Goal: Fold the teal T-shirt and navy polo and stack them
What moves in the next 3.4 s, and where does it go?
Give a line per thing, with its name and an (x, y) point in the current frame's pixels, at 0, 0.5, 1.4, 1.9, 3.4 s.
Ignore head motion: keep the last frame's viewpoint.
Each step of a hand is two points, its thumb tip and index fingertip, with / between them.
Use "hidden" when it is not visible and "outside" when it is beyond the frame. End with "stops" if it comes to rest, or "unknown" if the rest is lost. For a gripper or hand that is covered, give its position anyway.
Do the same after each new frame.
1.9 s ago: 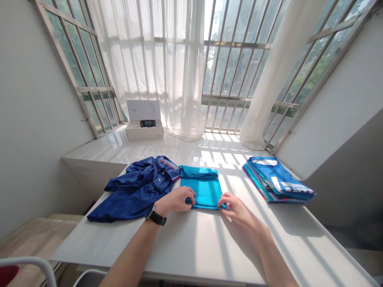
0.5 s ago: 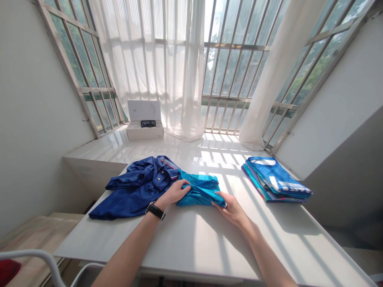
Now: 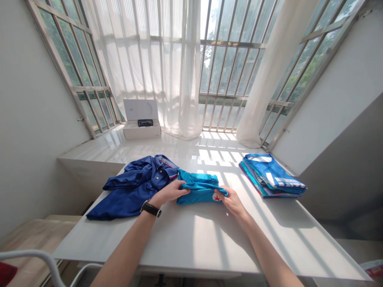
right hand: (215, 190)/(216, 197) (218, 187)/(218, 190) (216, 192)/(215, 197) (215, 193)/(216, 197) (215, 196)/(220, 203)

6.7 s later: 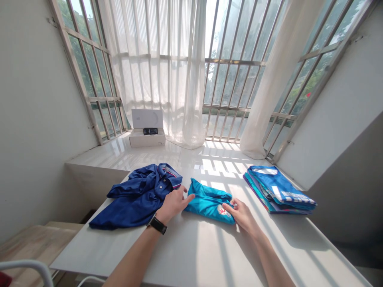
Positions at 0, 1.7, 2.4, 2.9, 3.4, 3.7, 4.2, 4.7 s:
teal T-shirt: (209, 202) (210, 201) (202, 202) (208, 211) (212, 207) (210, 205) stops
left hand: (193, 196)/(187, 194) (187, 195)/(191, 191) (202, 204)/(199, 200) (200, 210)/(199, 215) (205, 214)/(206, 206) (201, 204)/(201, 193) (195, 207)/(191, 205) (193, 215)/(200, 214)

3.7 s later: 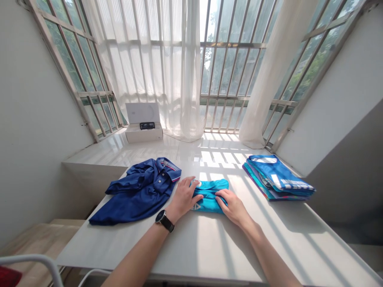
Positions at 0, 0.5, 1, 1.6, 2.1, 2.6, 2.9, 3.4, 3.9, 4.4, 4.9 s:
left hand: (201, 196)/(200, 185) (195, 199)/(190, 197) (193, 208)/(200, 206) (193, 191)/(190, 197) (192, 192)/(198, 182) (192, 192)/(196, 191) (192, 191)/(196, 190) stops
right hand: (217, 197)/(214, 197) (216, 199)/(212, 194) (213, 207)/(209, 196) (222, 194)/(225, 203) (222, 193)/(222, 187) (222, 192)/(217, 193) (223, 195)/(220, 198) (225, 200)/(222, 201) (221, 199)/(222, 200) stops

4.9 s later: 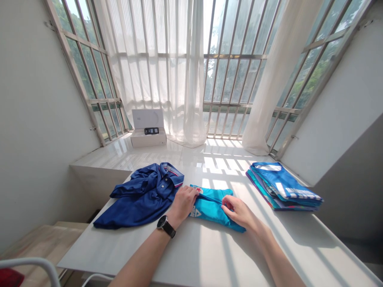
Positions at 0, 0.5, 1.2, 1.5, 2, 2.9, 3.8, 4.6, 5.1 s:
teal T-shirt: (213, 206) (214, 205) (214, 206) (212, 206) (208, 204) (212, 255) (215, 266) (220, 219) (282, 148)
left hand: (196, 195)/(199, 196) (193, 195)/(197, 199) (198, 198)/(200, 202) (198, 198)/(202, 201) (196, 200)/(202, 201) outside/(215, 250) (202, 236)/(221, 248) (225, 230)/(220, 209) (219, 240)/(220, 231)
right hand: (223, 206)/(224, 208) (224, 206)/(222, 204) (231, 192)/(229, 194) (218, 203)/(214, 202) (208, 203)/(206, 201) (250, 262)/(242, 259) outside/(234, 284) (255, 220)/(241, 213) (310, 141)/(308, 144)

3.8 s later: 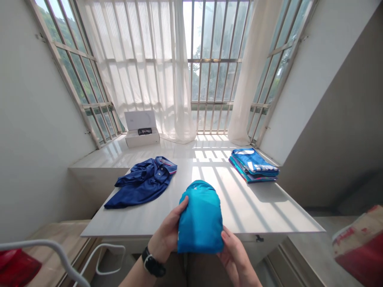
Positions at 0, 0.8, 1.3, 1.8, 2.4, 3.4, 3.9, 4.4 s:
teal T-shirt: (200, 218) (204, 189) (249, 135) (255, 159) stops
navy polo shirt: (143, 183) (143, 183) (143, 183) (143, 183) (143, 184) (183, 199) (184, 193) (183, 192)
left hand: (189, 197)/(204, 206) (204, 190)/(203, 182) (202, 200)/(205, 199) (204, 201)/(205, 201) (169, 181)/(165, 179) (186, 177)/(188, 172) (185, 178)/(188, 177) (183, 172)/(180, 156)
right hand: (223, 230)/(211, 222) (225, 182)/(219, 183) (265, 127)/(265, 130) (267, 160)/(283, 159) (204, 163)/(202, 159) (193, 172)/(191, 169) (200, 165)/(201, 169) (205, 163)/(203, 159)

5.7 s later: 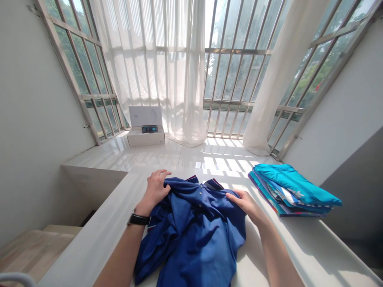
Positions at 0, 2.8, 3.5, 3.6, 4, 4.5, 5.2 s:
navy polo shirt: (194, 230) hidden (207, 252) (206, 249) (203, 231) (202, 224) (196, 227)
left hand: (167, 185)/(171, 175) outside (189, 209)/(183, 193) (191, 216)/(182, 198) (193, 198)/(185, 183) (189, 192)/(187, 181) (144, 182)/(139, 184)
right hand: (226, 194)/(227, 196) outside/(312, 210) (222, 208)/(223, 193) (220, 224)/(225, 205) (218, 204)/(225, 191) (217, 198)/(223, 187) (216, 205)/(217, 193)

